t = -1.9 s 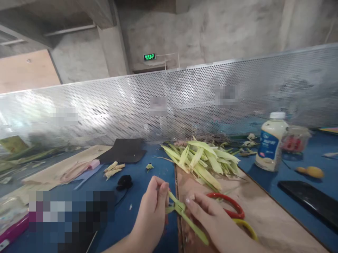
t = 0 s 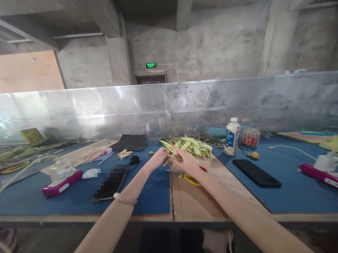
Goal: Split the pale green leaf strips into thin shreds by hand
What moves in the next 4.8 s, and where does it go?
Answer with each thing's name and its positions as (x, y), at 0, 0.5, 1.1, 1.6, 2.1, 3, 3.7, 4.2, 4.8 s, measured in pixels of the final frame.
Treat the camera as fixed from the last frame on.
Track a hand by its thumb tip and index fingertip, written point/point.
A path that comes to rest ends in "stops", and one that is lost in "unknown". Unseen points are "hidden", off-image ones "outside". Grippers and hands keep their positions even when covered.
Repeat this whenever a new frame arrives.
left hand: (169, 151)/(170, 153) (169, 152)/(169, 151) (165, 148)/(165, 146) (171, 159)/(171, 149) (171, 158)/(167, 140) (173, 163)/(174, 152) (174, 161)/(176, 158) (171, 157)/(172, 156) (168, 158)/(170, 158)
right hand: (172, 158)/(172, 147) (172, 160)/(172, 158) (171, 159)/(170, 158) (177, 155)/(173, 154) (178, 155)/(176, 156) (179, 154)/(177, 154) (175, 158)/(174, 157) (172, 160)/(172, 153) (173, 160)/(170, 156)

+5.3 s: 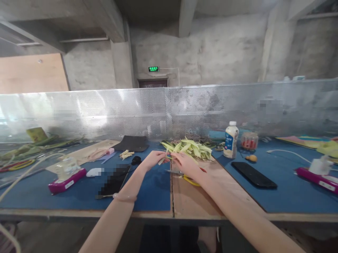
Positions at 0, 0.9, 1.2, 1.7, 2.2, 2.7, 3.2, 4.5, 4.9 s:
knotted pale green leaf strip: (167, 157) (170, 160) (170, 161) (170, 161) (171, 159) (174, 160) (172, 158) (173, 159) (173, 161)
left hand: (168, 154)/(171, 156) (170, 156)/(170, 158) (171, 157)/(170, 160) (169, 157)/(170, 160) (168, 154)/(169, 157) (173, 161)/(172, 156) (171, 161)/(172, 149) (172, 165)/(173, 149) (171, 161)/(172, 152)
right hand: (174, 160)/(170, 154) (173, 161)/(170, 158) (172, 164)/(171, 160) (172, 163)/(171, 160) (172, 161)/(173, 160) (174, 163)/(172, 158) (177, 159)/(172, 157) (180, 161)/(177, 158) (177, 161)/(174, 157)

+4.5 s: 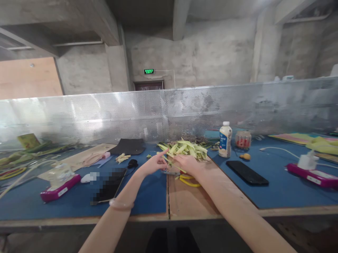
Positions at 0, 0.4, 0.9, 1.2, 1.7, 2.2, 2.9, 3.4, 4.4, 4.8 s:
left hand: (168, 167)/(168, 150) (166, 163)/(168, 154) (167, 162)/(169, 154) (166, 161)/(167, 153) (168, 162)/(169, 155) (168, 164)/(169, 157) (166, 161)/(168, 156) (167, 161)/(169, 155) (164, 161)/(163, 153) (164, 164)/(164, 166)

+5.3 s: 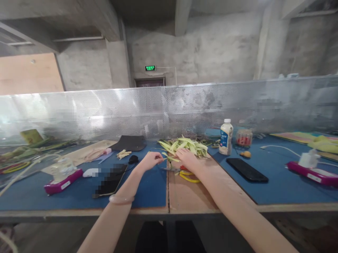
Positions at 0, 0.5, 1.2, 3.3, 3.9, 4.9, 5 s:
left hand: (163, 160)/(163, 162) (163, 159)/(163, 161) (163, 158)/(162, 161) (168, 160)/(167, 161) (167, 151)/(167, 154) (164, 148)/(164, 150) (164, 148)/(164, 150)

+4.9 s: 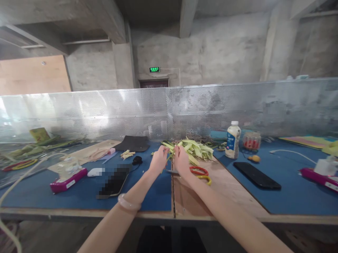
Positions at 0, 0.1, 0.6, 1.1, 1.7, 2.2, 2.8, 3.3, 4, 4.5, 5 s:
knotted pale green leaf strip: (170, 156) (171, 156) (171, 155) (171, 155) (170, 159) (170, 161) (171, 161) stops
left hand: (169, 149)/(169, 152) (169, 149)/(169, 152) (168, 149)/(168, 151) (168, 149)/(168, 151) (170, 150)/(171, 155) (172, 153)/(173, 157) (173, 158)/(172, 161) (175, 163)/(174, 164) (174, 161)/(173, 159) (176, 160)/(173, 162) (177, 161)/(175, 165)

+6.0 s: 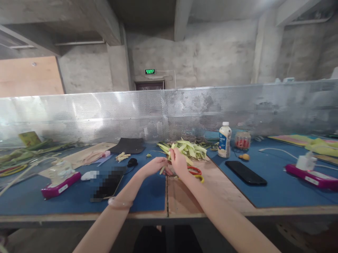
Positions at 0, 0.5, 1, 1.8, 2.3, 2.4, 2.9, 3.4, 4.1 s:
knotted pale green leaf strip: (167, 164) (168, 165) (169, 164) (166, 160) (163, 158) (163, 158) (164, 158) (163, 155) (163, 155)
left hand: (170, 161)/(170, 166) (171, 165)/(173, 168) (170, 164)/(167, 166) (168, 160)/(166, 163) (167, 162)/(165, 163) (166, 163)/(165, 163) (164, 157)/(165, 157) (164, 155)/(164, 155) (164, 155)/(163, 154)
right hand: (171, 151)/(170, 152) (172, 150)/(172, 152) (172, 149)/(172, 153) (166, 154)/(168, 158) (166, 158)/(166, 162) (166, 159)/(165, 162) (166, 158)/(165, 158) (163, 157)/(163, 156) (162, 157)/(164, 155)

